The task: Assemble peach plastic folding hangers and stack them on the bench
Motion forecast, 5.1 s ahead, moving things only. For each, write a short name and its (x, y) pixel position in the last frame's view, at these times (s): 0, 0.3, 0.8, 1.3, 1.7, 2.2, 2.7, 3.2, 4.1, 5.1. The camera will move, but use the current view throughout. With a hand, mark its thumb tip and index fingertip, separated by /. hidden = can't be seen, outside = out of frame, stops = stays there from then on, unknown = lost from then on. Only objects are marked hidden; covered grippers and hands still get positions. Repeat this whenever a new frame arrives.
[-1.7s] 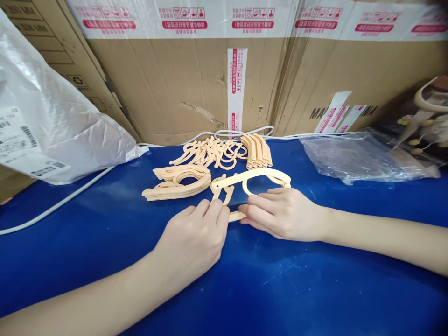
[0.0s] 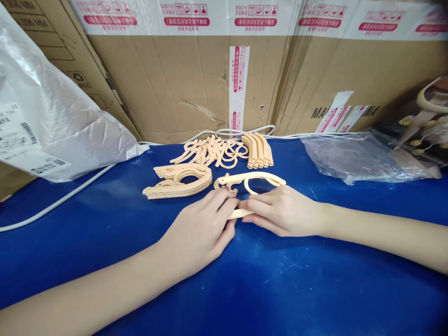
right hand: (249, 220)/(238, 209) (248, 220)/(239, 209) (247, 219)/(247, 213) (247, 219)/(242, 211) (248, 218)/(238, 208) (247, 218)/(238, 209) (248, 218)/(236, 208) (247, 216)/(239, 210) (247, 215)/(239, 208) (246, 217)/(239, 206)

